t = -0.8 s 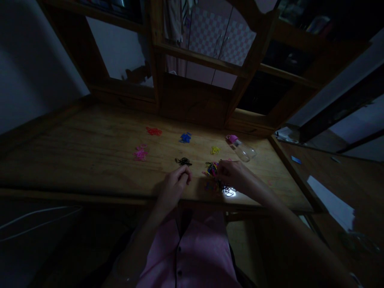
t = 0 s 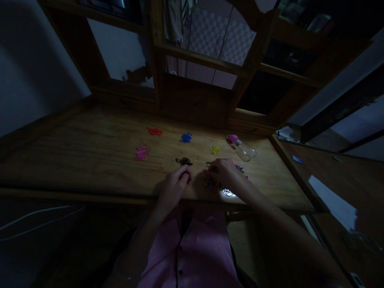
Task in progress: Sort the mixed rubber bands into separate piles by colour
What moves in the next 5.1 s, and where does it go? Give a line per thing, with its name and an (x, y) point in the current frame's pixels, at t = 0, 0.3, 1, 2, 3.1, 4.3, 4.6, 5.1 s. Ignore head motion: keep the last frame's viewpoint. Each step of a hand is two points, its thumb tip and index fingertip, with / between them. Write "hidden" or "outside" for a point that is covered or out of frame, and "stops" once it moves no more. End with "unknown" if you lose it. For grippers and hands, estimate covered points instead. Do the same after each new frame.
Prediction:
yellow rubber band: hidden hidden (215, 171) (216, 148) hidden hidden hidden hidden
right hand: (209, 172)/(210, 174) (208, 174)/(211, 174) (219, 174)/(217, 174) (217, 147)/(219, 148) (226, 160)/(223, 160) (226, 161)/(223, 160) (238, 163)/(232, 162) (239, 171)/(227, 170)

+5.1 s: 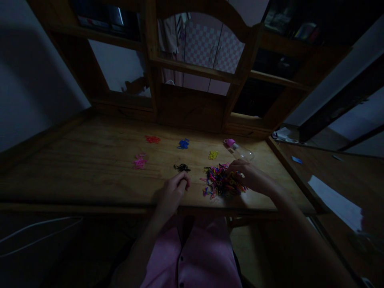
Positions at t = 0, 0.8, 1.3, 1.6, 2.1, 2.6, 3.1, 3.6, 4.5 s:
yellow rubber band: hidden hidden hidden hidden (229, 167) (228, 166) (216, 152) hidden hidden
right hand: (237, 175)/(225, 175) (234, 173)/(226, 173) (231, 171)/(228, 174) (232, 172)/(232, 173) (234, 171)/(229, 170) (235, 170)/(230, 168) (223, 152)/(218, 151) (232, 156)/(228, 154) (235, 171)/(227, 171)

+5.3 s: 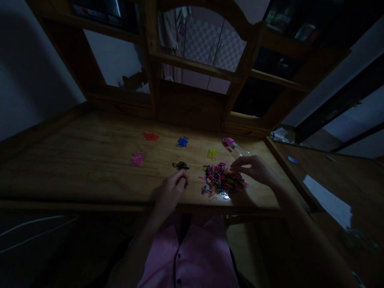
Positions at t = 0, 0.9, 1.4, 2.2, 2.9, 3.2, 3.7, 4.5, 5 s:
right hand: (234, 169)/(232, 168) (231, 174)/(228, 175) (237, 172)/(237, 172) (236, 169)/(229, 170) (234, 173)/(226, 172) (233, 173)/(225, 173) (234, 170)/(232, 170) (232, 169)/(230, 168) (232, 163)/(231, 162)

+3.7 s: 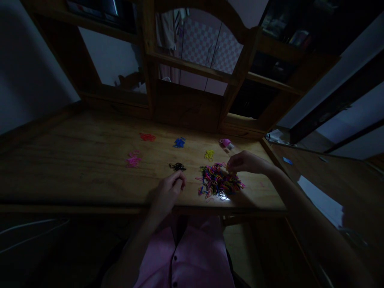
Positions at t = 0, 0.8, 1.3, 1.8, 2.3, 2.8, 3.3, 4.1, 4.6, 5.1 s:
small bunch of yellow rubber bands: (227, 168) (227, 167) (228, 164) (216, 164) (210, 151) hidden hidden hidden hidden hidden
left hand: (182, 181)/(184, 186) (181, 182)/(184, 186) (181, 181)/(184, 186) (182, 181)/(184, 186) (181, 181)/(184, 186) (181, 182)/(184, 186) (186, 179)/(190, 184) (229, 164)/(227, 164) (248, 186)/(249, 186) (248, 182)/(248, 183)
right hand: (231, 171)/(228, 171) (229, 170)/(226, 168) (229, 164)/(228, 163) (216, 164)/(214, 164) (215, 151)/(211, 149) (215, 156)/(214, 162) (243, 135)/(237, 142) (261, 138)/(258, 141) (258, 140)/(256, 141) (256, 140)/(255, 141)

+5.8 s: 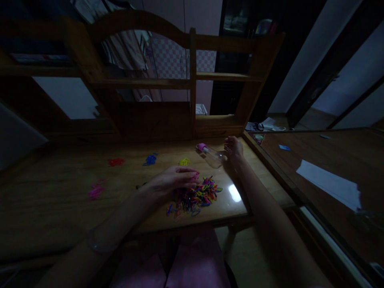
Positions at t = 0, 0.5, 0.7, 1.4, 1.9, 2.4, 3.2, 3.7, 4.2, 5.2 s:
small bunch of pink rubber bands: (194, 178) (189, 177) (187, 176) (190, 170) (190, 167) (185, 167) (177, 175) (177, 176) (176, 177) (179, 176)

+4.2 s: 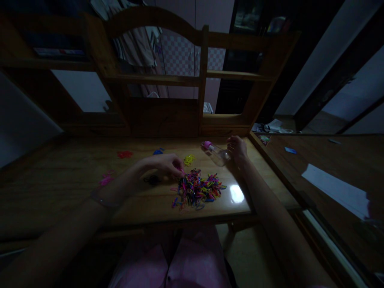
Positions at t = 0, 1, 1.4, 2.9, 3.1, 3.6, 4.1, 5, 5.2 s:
pink rubber band: hidden hidden hidden (173, 190) (173, 190) (171, 188) (115, 183) hidden hidden
right hand: (232, 138)/(232, 140) (232, 138)/(231, 140) (232, 138)/(230, 140) (230, 138)/(228, 141) (230, 139)/(229, 141) (230, 138)/(228, 140) (229, 137)/(228, 140) (197, 161)/(197, 163) (197, 169)/(195, 168)

